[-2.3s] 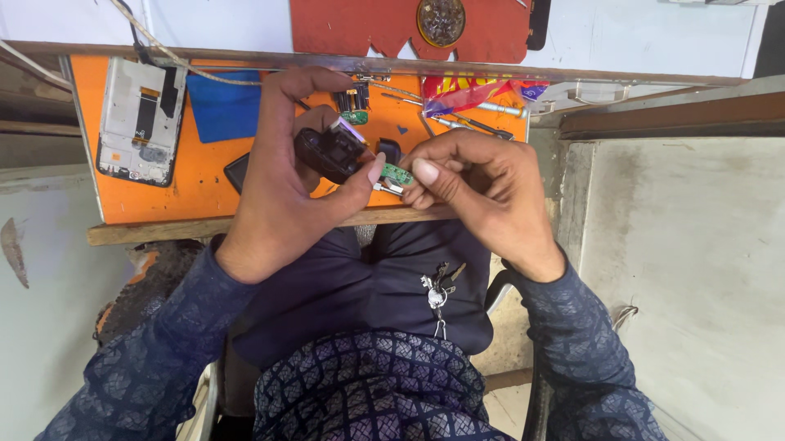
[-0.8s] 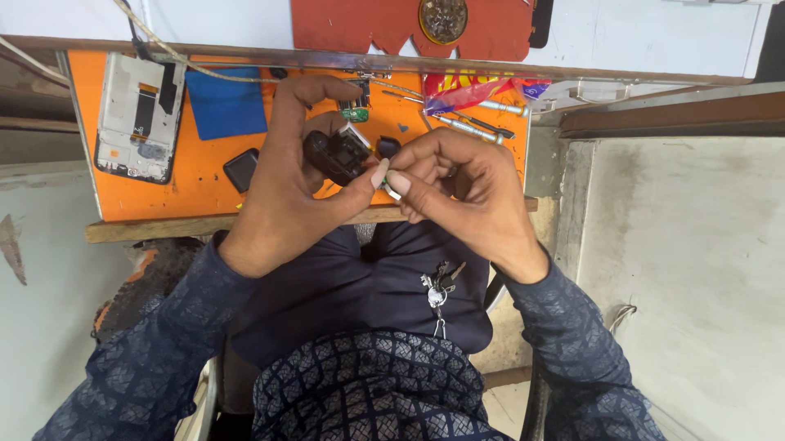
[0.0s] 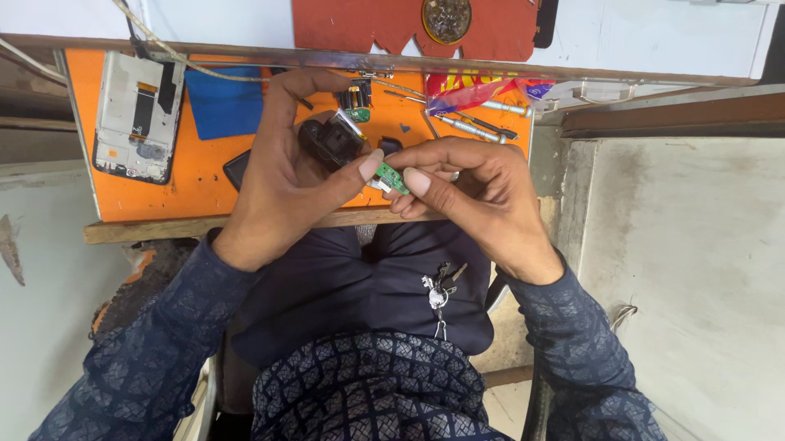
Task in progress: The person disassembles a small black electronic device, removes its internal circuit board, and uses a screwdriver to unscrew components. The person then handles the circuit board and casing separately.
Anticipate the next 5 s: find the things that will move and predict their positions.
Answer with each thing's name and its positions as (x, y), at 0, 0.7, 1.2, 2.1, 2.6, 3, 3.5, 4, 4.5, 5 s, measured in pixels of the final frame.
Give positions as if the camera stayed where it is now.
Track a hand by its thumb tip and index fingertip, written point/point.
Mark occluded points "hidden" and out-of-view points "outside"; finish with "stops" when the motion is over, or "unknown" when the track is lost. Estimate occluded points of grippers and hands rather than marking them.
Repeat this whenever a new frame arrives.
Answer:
black earbud case housing with battery: (330, 140) (332, 141) (332, 155) (343, 157) (335, 151) (332, 166) (327, 157) (306, 141) (330, 147) (324, 162)
small green circuit board with display: (390, 178) (392, 179) (396, 195) (397, 195) (394, 179) (390, 174) (384, 149) (359, 119) (379, 129) (378, 145)
black wireless earbud: hidden hidden hidden hidden hidden hidden outside (369, 61) (413, 127) (407, 138)
left hand: (371, 164)/(339, 85) (373, 172)/(350, 96) (380, 191)/(361, 114) (385, 188)/(368, 134) (377, 180)/(359, 138) (374, 179)/(357, 154) (364, 160)/(376, 137) (343, 141)/(352, 109) (361, 147)/(367, 118) (363, 158)/(370, 131)
right hand: (415, 178)/(393, 159) (413, 179)/(396, 162) (415, 190)/(403, 175) (403, 187)/(397, 180) (406, 178)/(397, 168) (411, 165)/(393, 157) (403, 74)/(391, 56) outside (426, 141)/(423, 110) (417, 156)/(415, 130)

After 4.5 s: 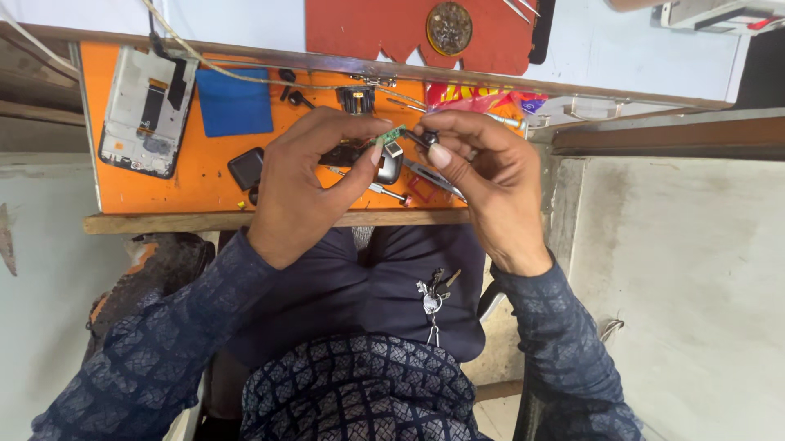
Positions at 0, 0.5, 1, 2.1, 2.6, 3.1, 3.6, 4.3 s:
black earbud case housing with battery: (342, 154) (336, 168) (347, 175) (372, 194) (373, 193) (366, 189) (347, 177) (342, 171)
small green circuit board with display: (390, 140) (389, 155) (393, 158) (402, 186) (404, 185) (398, 182) (394, 176) (393, 176)
black wireless earbud: (423, 140) (415, 150) (412, 151) (418, 171) (420, 169) (413, 172) (418, 175) (426, 175)
left hand: (372, 156)/(379, 129) (374, 167)/(382, 141) (386, 176)/(383, 148) (384, 209)/(402, 145) (389, 212)/(403, 133) (386, 203)/(394, 129) (389, 191)/(367, 101) (391, 191)/(363, 97)
right hand: (434, 153)/(432, 124) (424, 167)/(424, 143) (424, 164)/(420, 145) (431, 171)/(426, 154) (431, 171)/(424, 153) (428, 175)/(423, 157) (429, 185)/(424, 163) (431, 183)/(420, 160)

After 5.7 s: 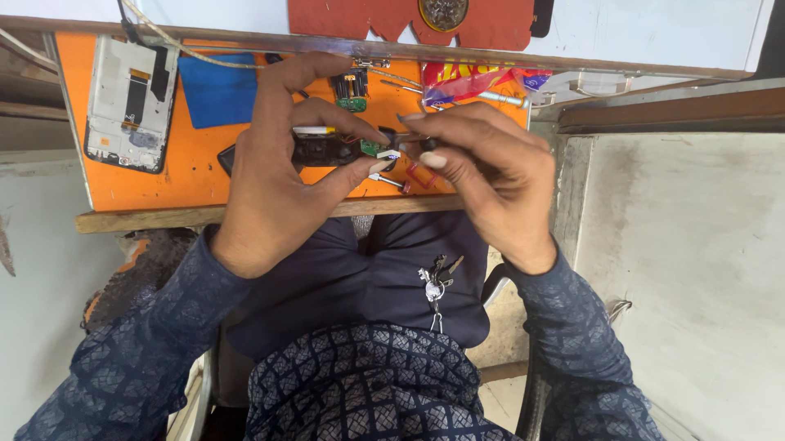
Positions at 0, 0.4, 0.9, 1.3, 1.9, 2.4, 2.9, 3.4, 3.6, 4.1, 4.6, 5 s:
black earbud case housing with battery: (321, 148) (335, 157) (341, 163) (342, 165) (343, 166) (337, 161) (337, 160) (335, 159) (336, 158) (338, 159) (346, 159) (344, 155)
small green circuit board with display: (375, 149) (384, 153) (383, 158) (379, 158) (378, 160) (377, 158) (382, 164) (384, 162) (385, 161) (387, 163) (391, 163) (390, 156)
black wireless earbud: (424, 143) (428, 140) (414, 139) (404, 136) (400, 138) (395, 146) (396, 147) (394, 143) (393, 143) (391, 145) (404, 141) (441, 126)
left hand: (378, 165)/(340, 61) (375, 167)/(351, 79) (373, 170)/(356, 81) (367, 176)/(354, 79) (367, 179)/(356, 80) (373, 175)/(349, 74) (385, 184)/(351, 76) (386, 189)/(357, 75) (390, 187)/(359, 72) (390, 189)/(363, 77) (390, 189)/(386, 102) (379, 179)/(388, 118)
right hand: (431, 156)/(421, 123) (429, 154)/(428, 123) (419, 158)/(413, 117) (415, 147)/(399, 113) (405, 154)/(397, 117) (412, 154)/(396, 120) (407, 157)/(395, 122) (403, 174)/(395, 117) (397, 192)/(394, 111) (402, 188)/(392, 114) (415, 166)/(403, 122) (437, 143)/(439, 113)

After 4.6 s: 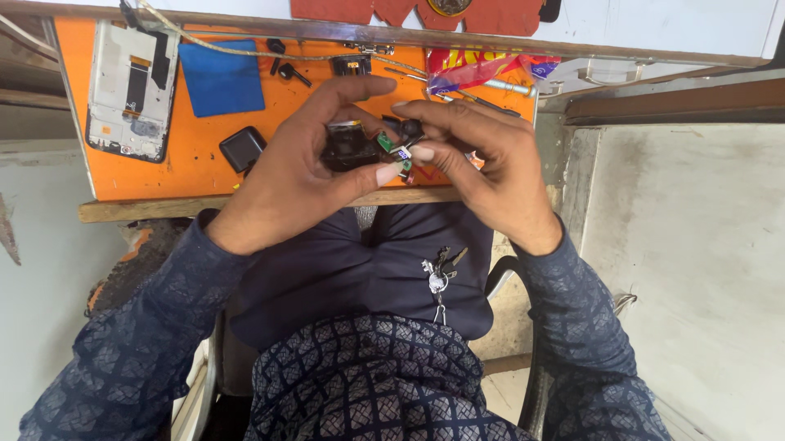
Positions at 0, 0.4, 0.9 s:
black earbud case housing with battery: (348, 146) (345, 141) (321, 131)
small green circuit board with display: (394, 151) (392, 143) (383, 136)
black wireless earbud: (407, 127) (446, 112) (464, 114)
left hand: (393, 177)/(388, 87) (382, 166)/(390, 103) (368, 140)/(366, 107)
right hand: (418, 154)/(407, 108) (441, 130)/(444, 99) (453, 129)/(449, 106)

